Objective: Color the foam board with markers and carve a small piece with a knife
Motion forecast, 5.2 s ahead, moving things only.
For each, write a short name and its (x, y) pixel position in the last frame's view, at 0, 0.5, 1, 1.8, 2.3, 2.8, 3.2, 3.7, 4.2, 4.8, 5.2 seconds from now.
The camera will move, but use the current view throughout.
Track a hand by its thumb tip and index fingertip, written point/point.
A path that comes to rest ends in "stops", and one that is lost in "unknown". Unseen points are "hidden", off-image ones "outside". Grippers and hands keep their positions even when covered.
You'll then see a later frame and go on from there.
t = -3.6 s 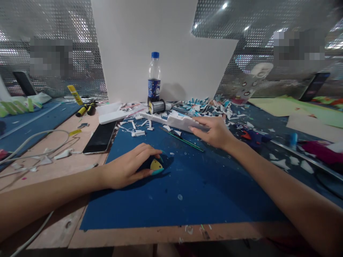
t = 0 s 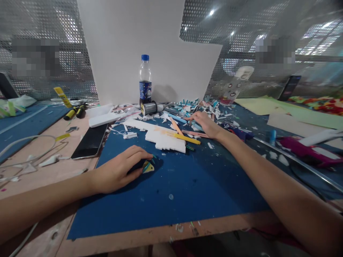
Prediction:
white foam board piece: (160, 137) (160, 137) (155, 133) (160, 125) (159, 118) (162, 117) (162, 118) (159, 119) (160, 128) (164, 130) (164, 130)
small yellow triangular piece: (148, 167) (148, 167) (148, 167) (148, 167) (148, 167) (148, 167) (148, 167) (148, 167) (148, 167) (147, 162) (148, 151)
yellow marker: (186, 138) (186, 138) (175, 134) (181, 124) (175, 118) hidden hidden hidden (180, 122) (186, 127) (186, 127)
left hand: (141, 167)/(153, 160) (141, 165)/(151, 158) (137, 150)/(131, 131) (134, 145)/(129, 135) (127, 140)/(127, 134) (129, 126)/(128, 124) (139, 133)/(134, 129) (140, 137)/(139, 130) (138, 144)/(138, 149) stops
right hand: (194, 115)/(190, 124) (193, 113)/(191, 124) (171, 151)/(163, 152) (174, 132)/(171, 138) (180, 123)/(177, 128) (182, 121)/(182, 127) (182, 121)/(182, 126) (180, 124)/(178, 128) (173, 135)/(179, 138) (140, 167)/(149, 159) (143, 155)/(155, 155)

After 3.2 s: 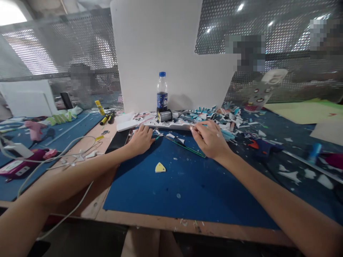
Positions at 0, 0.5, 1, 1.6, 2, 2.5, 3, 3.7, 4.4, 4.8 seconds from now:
white foam board piece: (175, 126) (172, 128) (173, 135) (176, 138) stops
small yellow triangular piece: (160, 168) (160, 168) (160, 168) (160, 165) (161, 155) (163, 152) (159, 158) (161, 159) (163, 163) (163, 163)
yellow marker: hidden hidden (193, 131) (200, 136) stops
left hand: (154, 139)/(151, 135) (155, 143)/(155, 136) (153, 148)/(152, 152) (153, 147)/(153, 152) (152, 147)/(151, 152) (149, 150)/(146, 157) (154, 153)/(151, 160) (156, 153)/(153, 158) (159, 158)/(155, 163) (159, 159)/(156, 164)
right hand: (192, 131)/(192, 135) (190, 133)/(189, 137) (182, 142)/(189, 146) (154, 167)/(162, 162) (156, 158)/(166, 159) (161, 157)/(161, 152) (160, 162)/(161, 163) (158, 164)/(161, 165) (159, 166)/(159, 169) (159, 166)/(161, 171)

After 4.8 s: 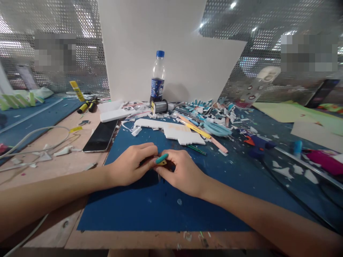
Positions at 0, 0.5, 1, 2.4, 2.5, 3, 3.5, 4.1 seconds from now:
small yellow triangular piece: (162, 162) (163, 165) (163, 164) (158, 159) (158, 159) (157, 160) (157, 157) (156, 160)
right hand: (157, 166)/(159, 172) (156, 167)/(162, 174) (156, 168)/(160, 174) (155, 166)/(155, 168) (154, 166)/(154, 167) (150, 170)/(153, 171) (155, 160)/(153, 170) (160, 157)/(158, 165)

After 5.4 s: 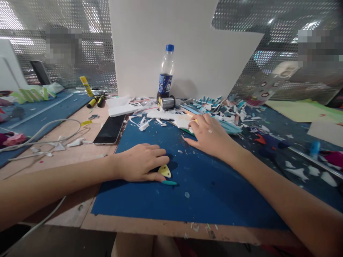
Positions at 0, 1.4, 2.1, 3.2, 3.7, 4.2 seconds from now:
small yellow triangular piece: (165, 171) (163, 164) (165, 163) stops
green-handled craft knife: (189, 132) (202, 105) (205, 126) (204, 126) (204, 126) (208, 126)
left hand: (167, 182)/(159, 168) (163, 171)/(160, 147) (162, 170)/(156, 160) (161, 170)/(155, 163) (163, 170)/(156, 162) (165, 167)/(157, 149)
right hand: (186, 136)/(191, 128) (211, 106)/(192, 121) (191, 127)/(188, 140) (187, 127)/(187, 143) (189, 127)/(187, 141) (191, 125)/(190, 142)

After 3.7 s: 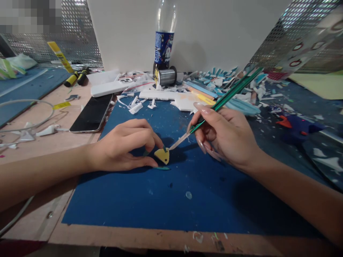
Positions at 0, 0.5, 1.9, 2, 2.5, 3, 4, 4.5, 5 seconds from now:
green-handled craft knife: (222, 102) (231, 100) (231, 96) (230, 96) (231, 95) (250, 87) (245, 86) (236, 94) (204, 96)
left hand: (158, 164)/(147, 156) (160, 161)/(150, 137) (159, 156)/(148, 137) stops
right hand: (197, 104)/(193, 126) (202, 100)/(198, 127) (200, 102)/(193, 128) (201, 102)/(193, 127) (200, 103)/(193, 128) (210, 95)/(200, 118) (232, 76)/(230, 68) (227, 85)/(198, 86) (190, 112)/(179, 104)

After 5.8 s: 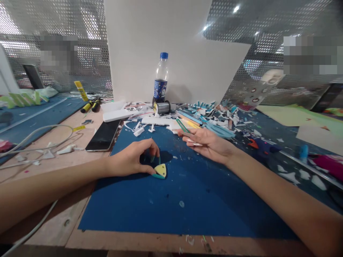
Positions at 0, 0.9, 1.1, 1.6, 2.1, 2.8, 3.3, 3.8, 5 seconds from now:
green-handled craft knife: (184, 128) (186, 127) (194, 127) (193, 144) (192, 148) (194, 153) (194, 155) (191, 153) (193, 159)
left hand: (157, 172)/(151, 156) (158, 175)/(155, 155) (158, 174)/(154, 156) (157, 185)/(150, 172) (153, 189)/(139, 185) (158, 183)/(159, 178) (157, 186)/(149, 184) (155, 184)/(139, 184) (154, 184)/(138, 185)
right hand: (185, 137)/(178, 132) (185, 130)/(180, 118) (210, 120)/(183, 126) (185, 139)/(188, 150) (176, 157)/(182, 158) (172, 155)/(189, 164) (173, 157)/(187, 166) (174, 150)/(175, 164) (171, 157)/(187, 169)

